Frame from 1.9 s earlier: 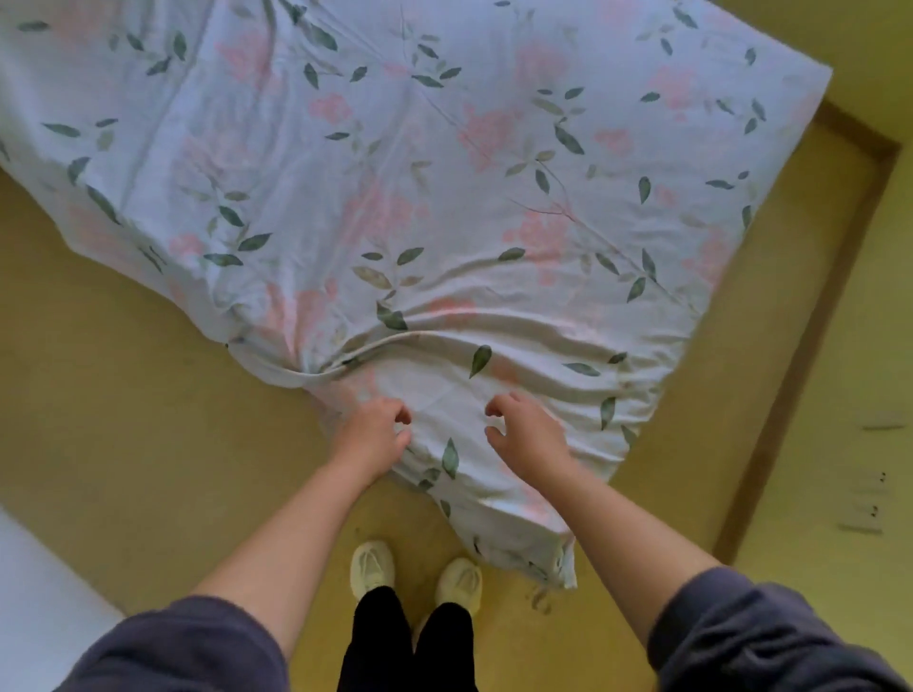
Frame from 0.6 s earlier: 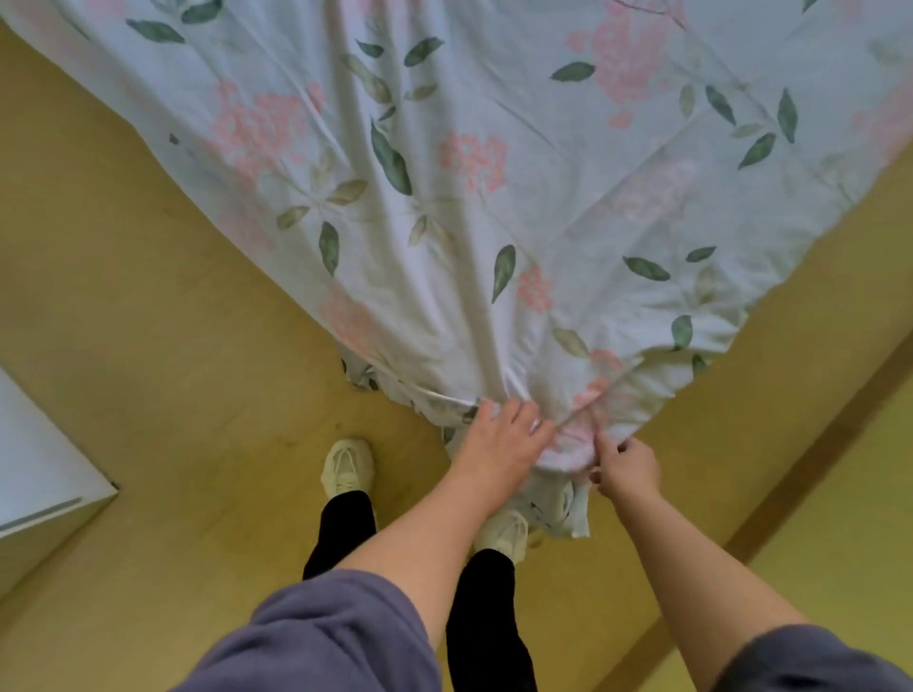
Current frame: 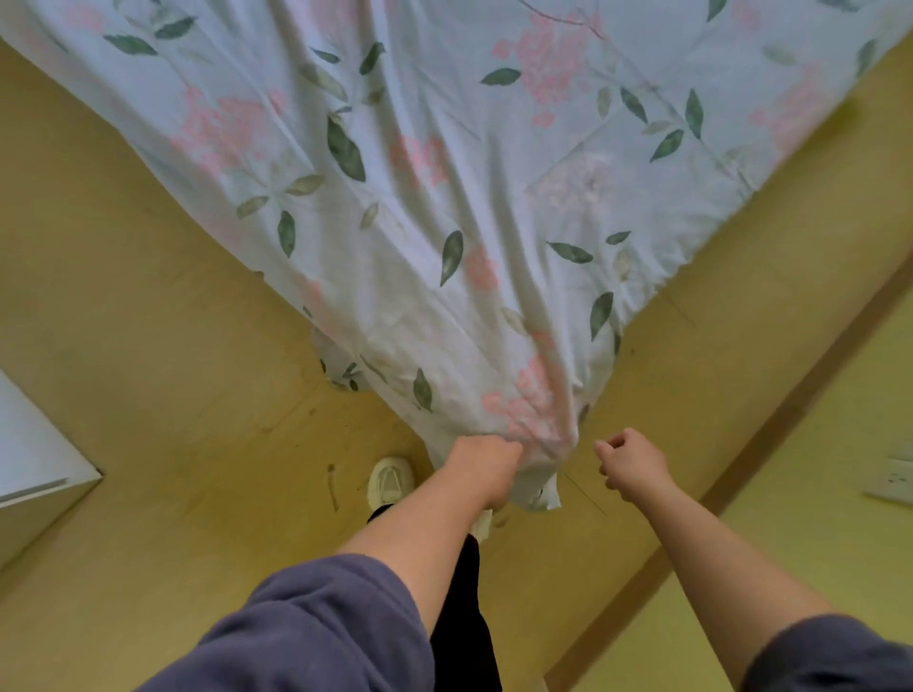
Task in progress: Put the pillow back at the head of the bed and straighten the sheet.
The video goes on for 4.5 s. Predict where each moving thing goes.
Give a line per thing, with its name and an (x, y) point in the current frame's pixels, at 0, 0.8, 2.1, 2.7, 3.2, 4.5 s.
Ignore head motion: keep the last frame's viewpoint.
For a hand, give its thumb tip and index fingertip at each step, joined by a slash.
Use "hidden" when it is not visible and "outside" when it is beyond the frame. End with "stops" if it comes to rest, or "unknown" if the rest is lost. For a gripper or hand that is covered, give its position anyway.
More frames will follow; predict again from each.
floral bed sheet: (442, 171) outside (572, 47) outside outside outside
left hand: (498, 466)/(506, 458) (505, 400)/(515, 402) (674, 248)/(679, 242) (798, 139)/(753, 150) (832, 116)/(832, 112) outside
right hand: (596, 440)/(604, 451) (586, 273)/(575, 274) (702, 183)/(710, 184) (808, 92)/(761, 89) (820, 55)/(827, 59) outside

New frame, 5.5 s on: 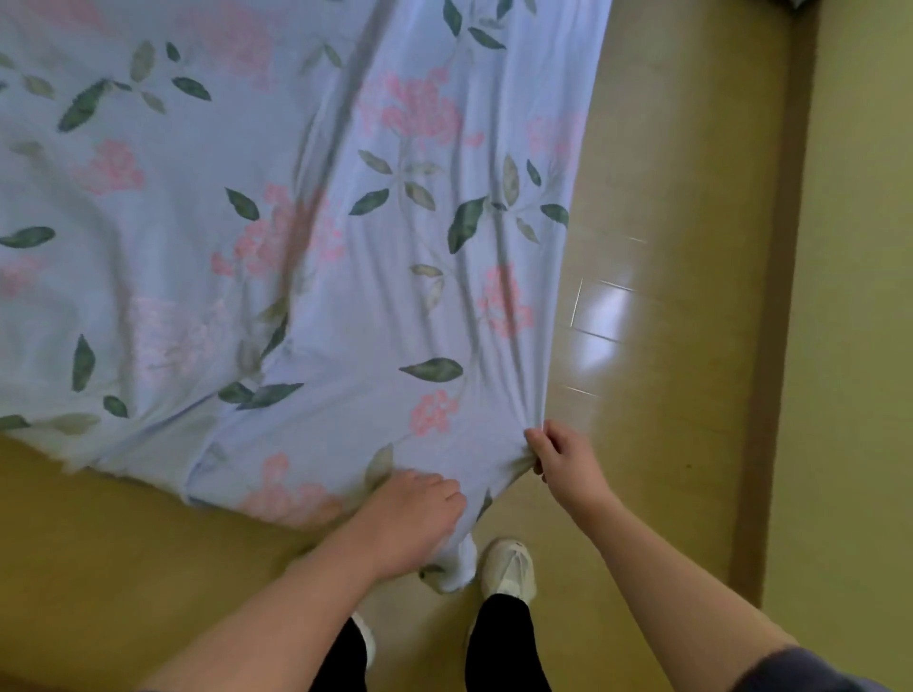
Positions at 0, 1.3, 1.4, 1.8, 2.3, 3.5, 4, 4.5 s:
floral bed sheet: (300, 243) (312, 268) (304, 270) (299, 292) (258, 302) (240, 289) outside outside
left hand: (435, 552)/(437, 537) (356, 552)/(378, 551) (369, 544)/(385, 545) (382, 603)/(378, 611) (356, 540)/(332, 524) (284, 548)/(281, 562) outside outside
right hand: (532, 431)/(538, 456) (455, 532)/(456, 539) (461, 545)/(465, 550) (458, 558)/(458, 559) (439, 547)/(450, 548) (450, 578)/(465, 559) (68, 452)/(94, 439) outside

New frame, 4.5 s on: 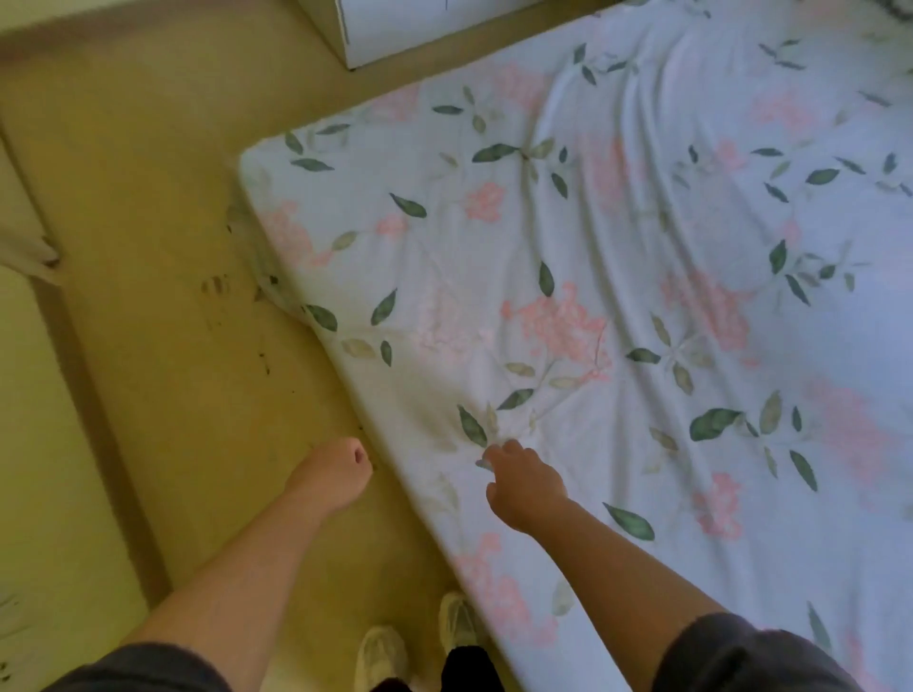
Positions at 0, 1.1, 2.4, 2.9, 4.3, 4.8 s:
floral bed sheet: (642, 285) (407, 121) (675, 328) (575, 292) (444, 186) (635, 339)
left hand: (359, 454)/(364, 468) (192, 178)/(198, 178) (583, 337)/(613, 302) (414, 323)/(417, 277) (215, 165)/(205, 163) (548, 341)/(556, 302)
right hand: (496, 473)/(486, 447) (254, 162)/(254, 137) (618, 407)/(658, 386) (455, 403)/(473, 363) (271, 259)/(259, 241) (581, 419)/(600, 385)

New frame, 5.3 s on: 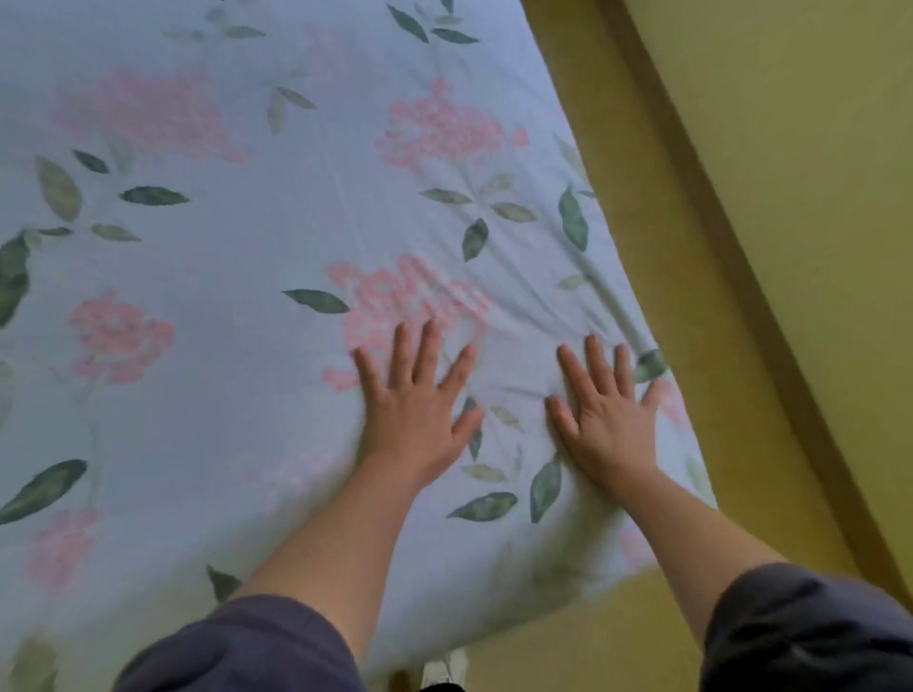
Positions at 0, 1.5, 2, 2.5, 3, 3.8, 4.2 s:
floral bed sheet: (300, 300) (441, 158) outside outside outside outside (107, 174)
left hand: (477, 404)/(463, 345) (585, 207)/(558, 173) (508, 42)/outside outside outside outside outside
right hand: (553, 392)/(565, 346) (589, 279)/(579, 285) (543, 4)/outside outside outside outside outside

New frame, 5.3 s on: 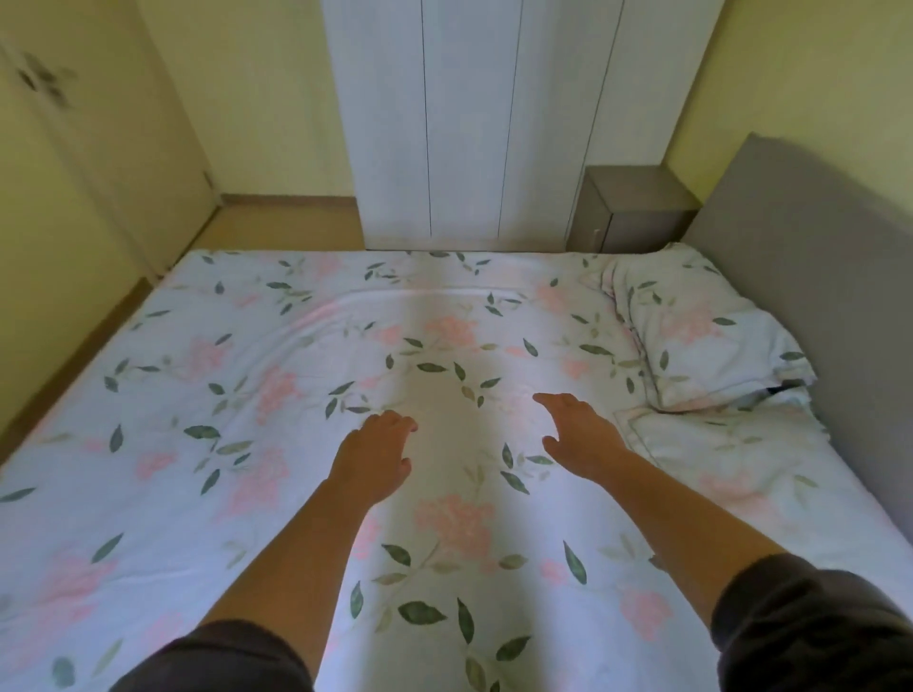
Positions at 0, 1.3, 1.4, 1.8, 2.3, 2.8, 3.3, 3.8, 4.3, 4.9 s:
left hand: (409, 449)/(415, 417) outside outside outside outside outside (43, 112)/(58, 96) (180, 105)/(193, 98) (270, 122)/(281, 120) (373, 235)/(379, 244)
right hand: (548, 433)/(538, 392) outside outside outside outside outside (58, 118)/(75, 93) (148, 129)/(161, 116) (238, 140)/(249, 132) (343, 253)/(349, 264)

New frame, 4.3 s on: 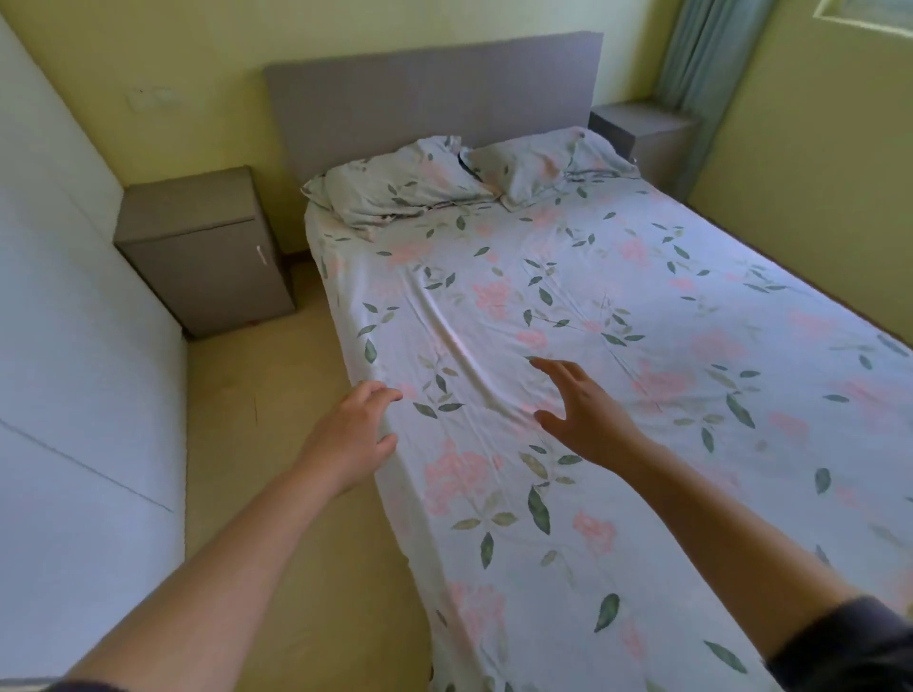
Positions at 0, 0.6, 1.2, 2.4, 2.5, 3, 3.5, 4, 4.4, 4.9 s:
floral bed sheet: (613, 357) (613, 357) (541, 387) (493, 312) (483, 305) (449, 283) (449, 242) (448, 236) (405, 227) (389, 219)
left hand: (397, 427)/(401, 387) (421, 374)/(432, 366) (457, 362)/(470, 332) (441, 272)/(450, 256) (431, 276)/(444, 258) (346, 298)/(366, 286) (384, 239)/(397, 230) (391, 251)/(419, 235) (333, 270)/(362, 258) (314, 227)/(332, 216)
right hand: (532, 414)/(533, 358) (469, 402)/(484, 387) (460, 371)/(498, 373) (452, 283)/(475, 285) (436, 285)/(464, 283) (347, 315)/(359, 305) (400, 253)/(417, 244) (407, 257)/(429, 243) (348, 282)/(356, 264) (335, 239)/(336, 223)

